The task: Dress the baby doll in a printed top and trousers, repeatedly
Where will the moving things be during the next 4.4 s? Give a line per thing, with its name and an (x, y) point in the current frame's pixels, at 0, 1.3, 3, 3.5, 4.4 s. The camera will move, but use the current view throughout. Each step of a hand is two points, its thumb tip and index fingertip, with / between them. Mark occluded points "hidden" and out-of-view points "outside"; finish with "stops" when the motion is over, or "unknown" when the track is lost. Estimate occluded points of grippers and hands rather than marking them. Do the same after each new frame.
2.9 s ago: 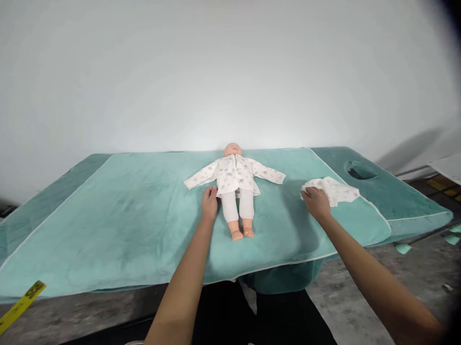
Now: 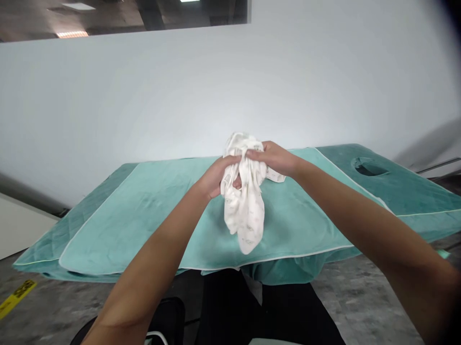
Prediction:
white printed baby trousers: (244, 192) (232, 189) (244, 230) (246, 218) (240, 210)
baby doll: (239, 227) (239, 227) (239, 227) (238, 181) (240, 182)
right hand: (248, 156)/(245, 160) (236, 194)/(228, 191) (255, 217)/(251, 211) (262, 199)/(258, 197) (259, 198)/(258, 195)

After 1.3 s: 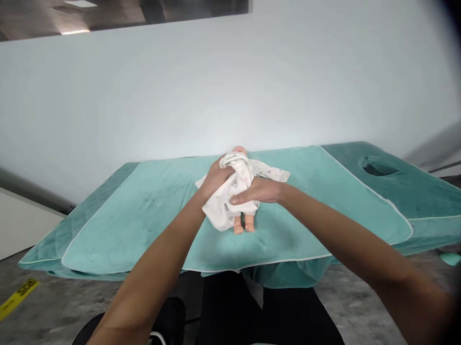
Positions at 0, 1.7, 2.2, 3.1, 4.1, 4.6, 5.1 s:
white printed baby trousers: (230, 192) (245, 232) (247, 220) (241, 211) (233, 212) (240, 213) (226, 215)
baby doll: (242, 191) (242, 191) (239, 181) stops
right hand: (234, 198)/(227, 194) (256, 219)/(252, 213) (264, 201)/(259, 198) (260, 199)/(259, 196) (226, 195)/(228, 196) (238, 186)/(235, 190) (233, 219)/(227, 216)

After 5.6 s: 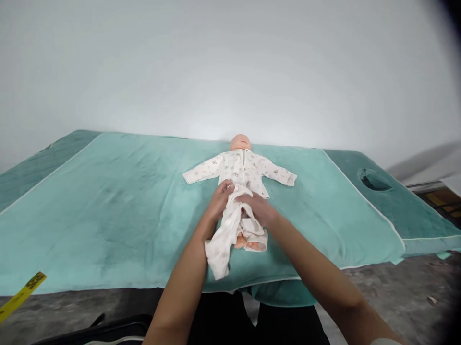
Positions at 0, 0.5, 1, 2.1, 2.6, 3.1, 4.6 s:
white printed baby trousers: (233, 227) (234, 220) (239, 221) (247, 224) (239, 246) (244, 241) (244, 222)
left hand: (237, 186)/(235, 190) (233, 186)/(234, 188) (233, 191)/(234, 189) (237, 199)/(236, 195) (235, 246)/(231, 238) unknown
right hand: (236, 194)/(235, 198) (236, 218)/(229, 206) (239, 218)/(233, 211) (239, 202)/(234, 202) (238, 230)/(237, 223) (244, 231)/(242, 223) (294, 190)/(294, 195)

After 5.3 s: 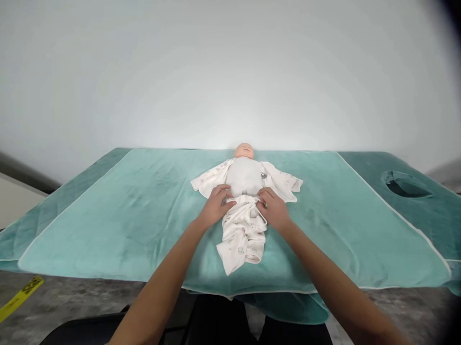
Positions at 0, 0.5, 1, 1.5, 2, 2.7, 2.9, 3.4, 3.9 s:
white printed baby trousers: (243, 228) (243, 231) (242, 239) (244, 233) (245, 216) (243, 216) (243, 214) (247, 211) (245, 210)
left hand: (233, 202)/(232, 199) (225, 198)/(225, 196) (229, 207)/(231, 207) (231, 212)/(227, 212) (228, 182)/(225, 184) (230, 171)/(227, 176) (229, 172)/(225, 175) (239, 248)/(238, 240) (227, 242)/(224, 247)
right hand: (261, 203)/(261, 204) (258, 206)/(261, 212) (259, 221)/(263, 223) (249, 196)/(246, 183) (254, 176)/(252, 176) (254, 172)/(256, 176) (255, 169)/(256, 172) (258, 174)/(259, 173) (262, 178)/(261, 181)

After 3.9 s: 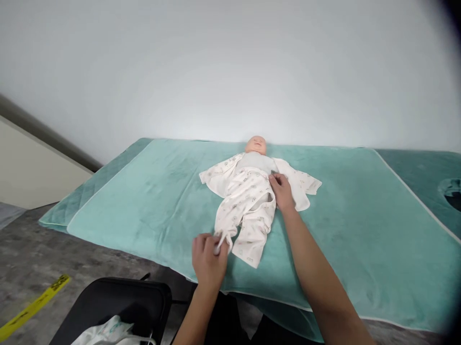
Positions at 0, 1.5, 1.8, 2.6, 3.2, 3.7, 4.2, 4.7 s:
white printed baby trousers: (249, 209) (242, 217) (241, 217) (244, 221) stops
left hand: (224, 240)/(221, 244) (239, 166)/(235, 170) (235, 165)/(236, 165) (233, 174)/(231, 179) (231, 191)/(238, 183) (235, 185)/(232, 183) (236, 180)/(234, 176) (239, 171)/(235, 173)
right hand: (271, 176)/(270, 179) (272, 185)/(275, 189) (266, 197)/(271, 201) unknown

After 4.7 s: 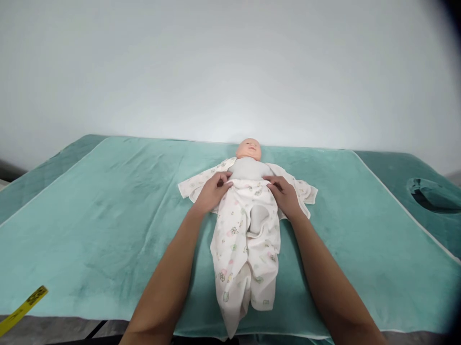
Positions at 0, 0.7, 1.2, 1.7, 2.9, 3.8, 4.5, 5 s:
white printed baby trousers: (246, 244) (248, 238) (244, 232) (249, 229) (248, 230) (248, 224) (256, 245) (256, 236)
left hand: (232, 182)/(226, 184) (228, 194)/(235, 187) unknown
right hand: (268, 183)/(270, 185) (268, 188)/(266, 187) (266, 183)/(268, 183) (270, 181)/(268, 176) (255, 164)/(262, 167) (259, 293)/(264, 281) (284, 327)/(282, 333) (249, 305)/(244, 307)

